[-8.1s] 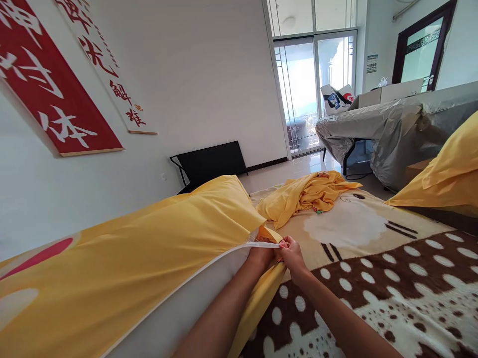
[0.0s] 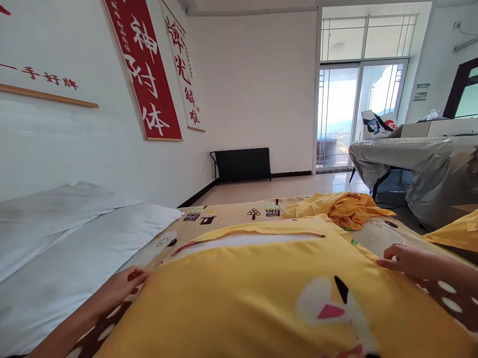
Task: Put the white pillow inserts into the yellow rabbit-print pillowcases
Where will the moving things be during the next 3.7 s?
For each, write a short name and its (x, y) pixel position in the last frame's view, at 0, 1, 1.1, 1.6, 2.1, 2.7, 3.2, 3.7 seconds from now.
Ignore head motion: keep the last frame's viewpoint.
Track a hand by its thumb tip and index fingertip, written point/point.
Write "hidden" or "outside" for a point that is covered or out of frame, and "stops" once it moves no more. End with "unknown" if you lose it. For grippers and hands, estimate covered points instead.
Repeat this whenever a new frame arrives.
yellow rabbit-print pillowcase: (261, 288) (253, 277) (256, 270) (252, 277) (273, 321) (272, 308) (271, 308) (273, 318)
white pillow insert: (250, 241) (249, 251) (246, 297) (223, 331) (261, 276) (255, 273) (260, 269) (256, 272)
left hand: (157, 268)/(151, 275) (154, 243)/(163, 239) (171, 270)/(175, 272) (175, 315)/(166, 322) (192, 277)/(180, 293) (186, 307)/(189, 298) (194, 282)/(197, 284) (167, 310)/(174, 298)
right hand: (372, 256)/(387, 263) (344, 214)/(338, 203) (349, 243)/(336, 232) (371, 255)/(358, 246) (347, 257)/(336, 256) (341, 275)/(346, 279) (335, 259)/(337, 268) (350, 269)/(342, 263)

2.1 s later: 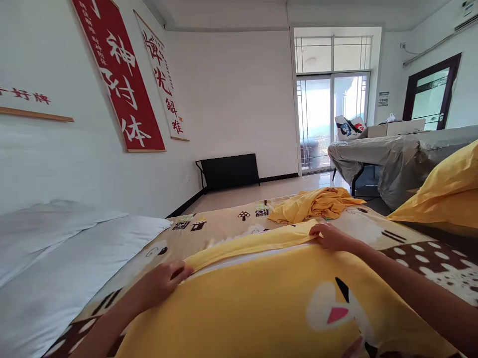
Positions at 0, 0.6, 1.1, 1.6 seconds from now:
left hand: (189, 264)/(180, 280) (186, 290)/(188, 285) (191, 271)/(193, 275) (168, 298)/(173, 291)
right hand: (320, 235)/(311, 236) (315, 249)/(319, 252) (312, 239)/(314, 247) (323, 245)/(318, 242)

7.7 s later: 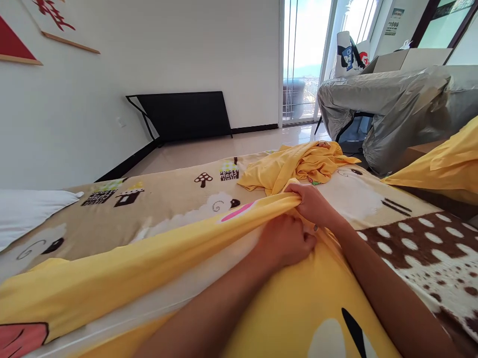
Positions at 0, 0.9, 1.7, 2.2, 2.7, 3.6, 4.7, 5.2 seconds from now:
yellow rabbit-print pillowcase: (254, 298) (266, 305) (265, 296) (257, 298) (263, 308) (264, 310) (268, 315) (266, 311)
white pillow insert: (190, 283) (185, 289) (180, 294) (172, 301) (165, 308) (170, 312) hidden hidden
left hand: (309, 232)/(303, 227) (304, 220)/(306, 216) (299, 208)/(304, 197) unknown
right hand: (298, 206)/(286, 203) (314, 197)/(301, 185) (305, 200)/(294, 187) (311, 211)/(284, 203) (311, 203)/(293, 192) (310, 203)/(290, 194) (299, 205)/(286, 197) (313, 212)/(300, 212)

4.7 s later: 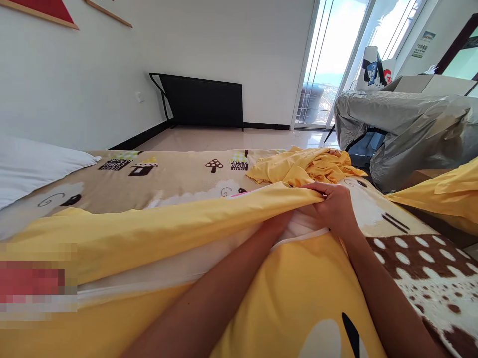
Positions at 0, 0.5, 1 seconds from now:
yellow rabbit-print pillowcase: (269, 288) (264, 288) (237, 237)
right hand: (309, 199)/(298, 190) (319, 210)/(306, 208) (312, 211)/(307, 213)

